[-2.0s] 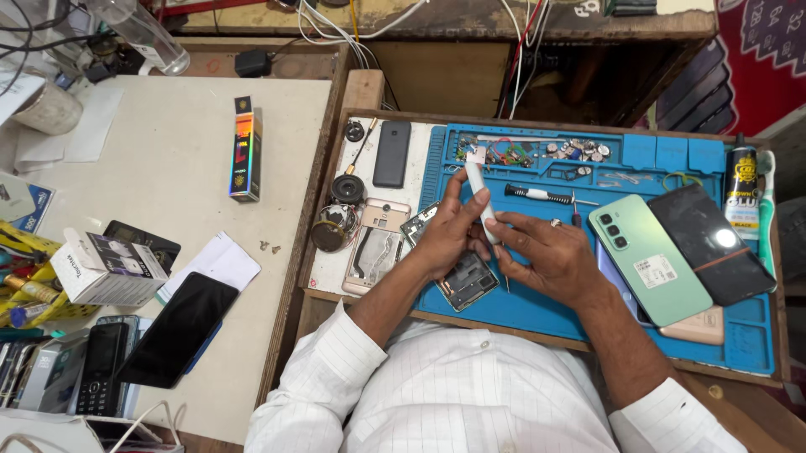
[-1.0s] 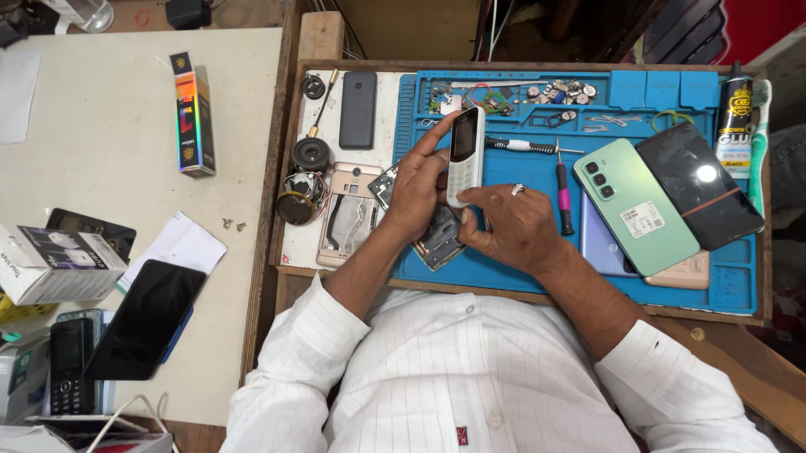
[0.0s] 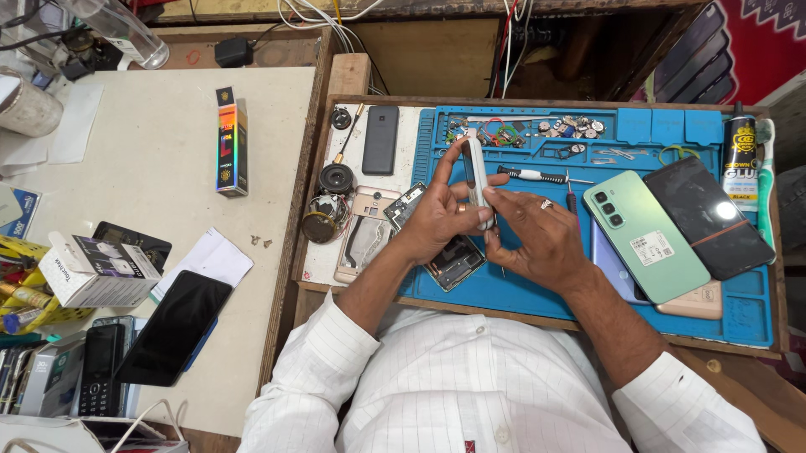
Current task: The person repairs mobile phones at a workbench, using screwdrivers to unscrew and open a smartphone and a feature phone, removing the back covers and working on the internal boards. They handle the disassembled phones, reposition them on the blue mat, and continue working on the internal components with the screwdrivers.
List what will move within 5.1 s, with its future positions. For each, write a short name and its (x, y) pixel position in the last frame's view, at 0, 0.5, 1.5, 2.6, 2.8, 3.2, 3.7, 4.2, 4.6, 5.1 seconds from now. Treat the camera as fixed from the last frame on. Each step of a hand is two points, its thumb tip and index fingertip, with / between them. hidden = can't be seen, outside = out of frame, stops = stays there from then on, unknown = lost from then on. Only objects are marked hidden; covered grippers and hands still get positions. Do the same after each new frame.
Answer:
white feature phone: (475, 182) (482, 193) (439, 172) (440, 161) (442, 163) (445, 165) (448, 172) (449, 204) (456, 212) (467, 218)
white phone back cover: (481, 180) (501, 177) (511, 181) (475, 214) (473, 218) (474, 223) (453, 236) (466, 250) stops
left hand: (485, 210)/(461, 136) (489, 229)/(484, 159) (408, 155)/(466, 143) (417, 159)/(457, 151) (423, 161)/(452, 152) (432, 163)/(446, 143) (425, 168)/(464, 148) (421, 186)/(470, 200) (430, 200)/(470, 214) (443, 217)/(476, 217)
right hand: (491, 229)/(490, 189) (525, 206)/(523, 164) (557, 187)/(545, 172) (523, 213)/(510, 204) (512, 218)/(505, 210) (500, 229)/(502, 220) (478, 279)/(477, 250) (483, 253)/(488, 238) stops

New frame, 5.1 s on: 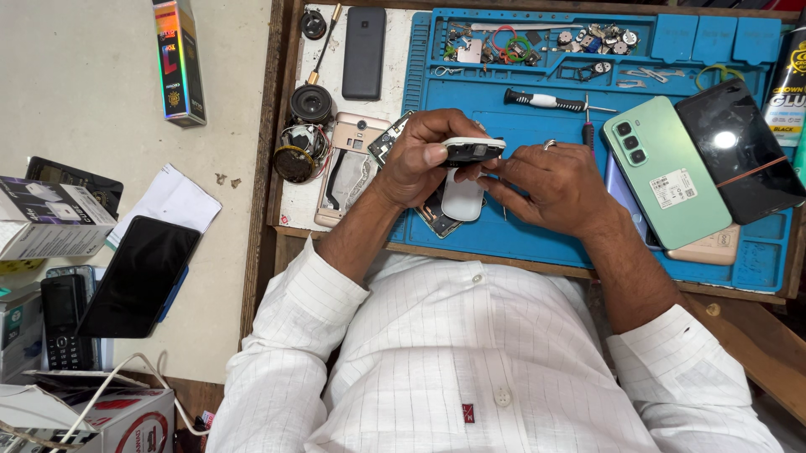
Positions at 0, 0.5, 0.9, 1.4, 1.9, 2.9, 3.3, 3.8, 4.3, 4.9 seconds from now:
white feature phone: (469, 151) (475, 161) (489, 150) (489, 140) (443, 119) (465, 136) (457, 135) (452, 130) (462, 138) (478, 114)
left hand: (441, 149)/(479, 149) (455, 168)/(487, 149) (478, 170)/(495, 141) (475, 146)/(508, 110) (414, 78)/(446, 54) (466, 107)/(469, 77) (459, 109)/(453, 74) (455, 111)/(438, 70) (483, 129)/(458, 87) (493, 135)/(468, 59)
right hand: (484, 187)/(490, 172) (507, 169)/(530, 153) (494, 178)/(522, 153) (462, 187)/(495, 160) (472, 176)/(487, 152) (463, 194)/(478, 172) (466, 186)/(479, 165) (477, 184)/(479, 158) (483, 178)/(483, 159) (484, 167)/(490, 148)

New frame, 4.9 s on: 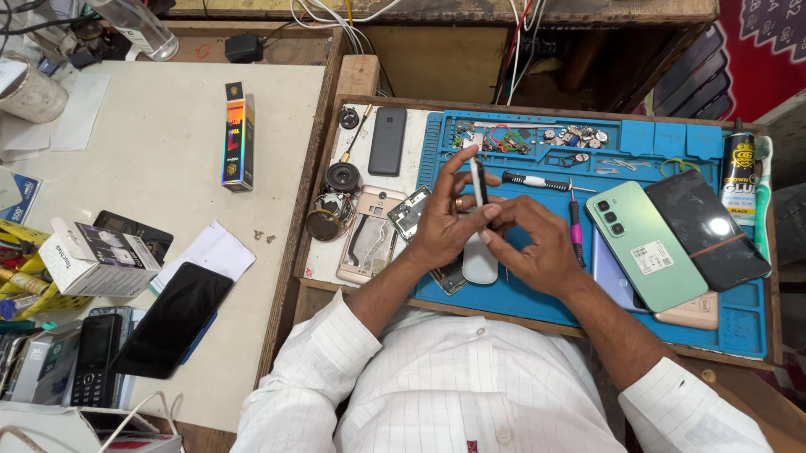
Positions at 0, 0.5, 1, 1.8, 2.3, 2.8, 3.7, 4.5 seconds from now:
white feature phone: (480, 193) (485, 188) (479, 193) (485, 198) (489, 201) (472, 196) (493, 217) (494, 222)
left hand: (492, 210)/(472, 150) (490, 209)/(486, 160) (478, 195)/(489, 169) (480, 197)/(501, 189) (477, 202)/(502, 184) (447, 174)/(500, 177) (491, 208)/(513, 215) (500, 228)/(510, 204)
right hand: (486, 236)/(491, 221) (496, 226)/(498, 221) (480, 249)/(489, 225) (475, 246)/(486, 232) (472, 252)/(486, 234) (498, 222)/(514, 206) (514, 215)/(521, 176) (506, 230)/(523, 200)

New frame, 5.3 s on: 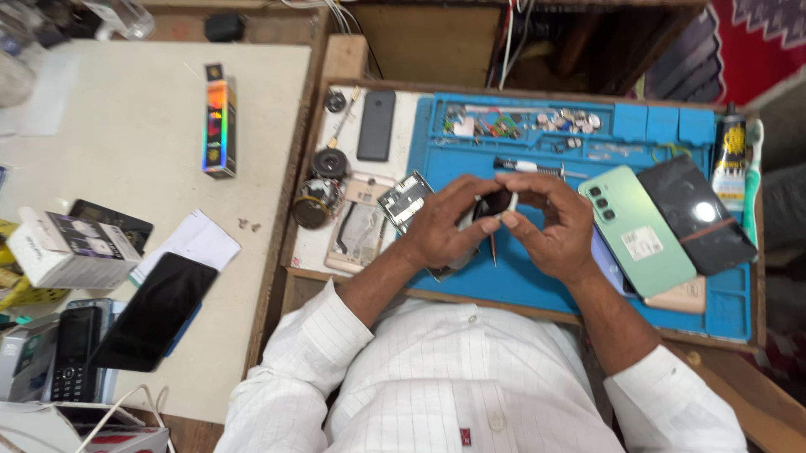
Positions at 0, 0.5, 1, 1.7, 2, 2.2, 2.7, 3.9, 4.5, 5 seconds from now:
white feature phone: (486, 210) (482, 211) (482, 204) (478, 193) (480, 194) (478, 194) (468, 213) (477, 189) (477, 202) (478, 207)
left hand: (495, 223)/(496, 185) (481, 217)/(488, 181) (476, 205)/(483, 181) (465, 193)/(479, 181) (466, 198)/(484, 178) (465, 195)/(488, 184) (451, 199)/(488, 207) (493, 215)/(485, 156) (472, 196)/(476, 180) (464, 200)/(476, 185)
right hand: (505, 215)/(511, 184) (501, 221)/(504, 187) (500, 212)/(501, 179) (466, 224)/(487, 169) (467, 221)/(490, 168) (467, 218)/(490, 170) (475, 224)/(499, 194) (506, 207)/(504, 174) (511, 206)/(497, 182) (491, 228)/(497, 193)

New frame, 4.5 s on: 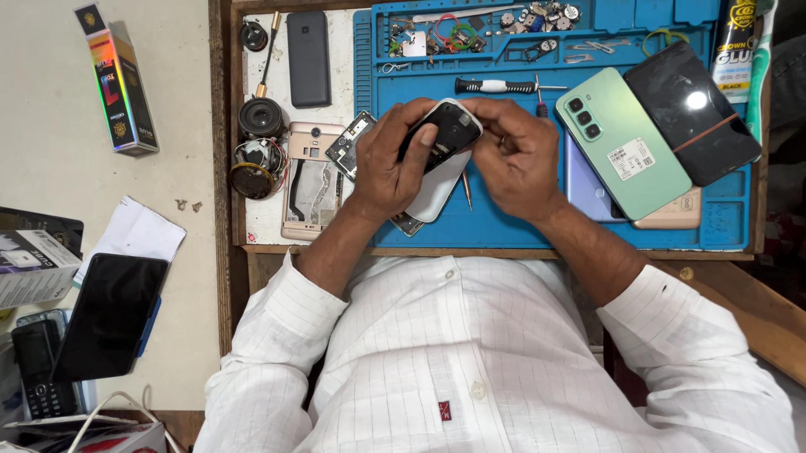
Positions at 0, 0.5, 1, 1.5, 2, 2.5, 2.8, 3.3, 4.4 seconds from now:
white feature phone: (441, 135) (440, 142) (442, 149) (407, 114) (370, 86) (385, 99) (387, 102) (372, 88) (418, 120)
white phone back cover: (435, 189) (435, 189) (435, 189) (435, 189) (428, 171) (423, 177) (407, 199) stops
copper precision screwdriver: (466, 187) (466, 187) (466, 187) (466, 187) (466, 187) (466, 187) (466, 187) (461, 148) (512, 78)
left hand: (432, 128)/(435, 108) (423, 136)/(435, 114) (426, 148)/(443, 115) (390, 114)/(402, 85) (337, 75)/(363, 58) (358, 85)/(380, 67) (362, 92)/(387, 79) (333, 85)/(389, 75) (420, 115)/(439, 107)
right hand: (481, 133)/(461, 106) (459, 163)/(460, 121) (449, 169)/(451, 135) (457, 142)/(470, 97) (462, 138)/(469, 124) (448, 157)/(458, 123) (450, 220)/(428, 137) (470, 165)/(465, 139) (511, 93)/(483, 104)

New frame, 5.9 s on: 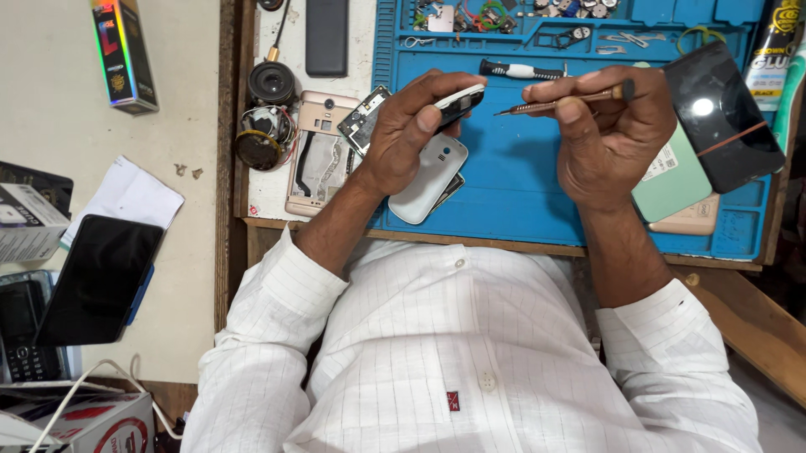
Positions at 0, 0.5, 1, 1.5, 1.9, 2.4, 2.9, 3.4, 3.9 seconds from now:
white feature phone: (451, 108) (455, 111) (457, 112) (467, 138) (475, 169) (425, 96) (443, 108) (445, 119) (413, 82)
copper precision screwdriver: (564, 102) (556, 108) (561, 101) (561, 91) (531, 107) (582, 87) (541, 106) (556, 86) (521, 119)
left hand: (429, 115)/(476, 84) (436, 119)/(479, 92) (443, 124)/(480, 94) (450, 142)/(486, 130) (464, 161)/(488, 160) (389, 73)/(458, 64) (420, 83)/(473, 58) (414, 87)/(480, 76) (380, 52)/(440, 51)
right hand: (564, 106)/(582, 84) (576, 118)/(586, 98) (578, 109)/(583, 89) (571, 84)/(558, 80) (540, 93)/(529, 93) (589, 87)/(565, 83) (542, 118)/(539, 91) (571, 88)/(551, 86) (527, 125)/(519, 107)

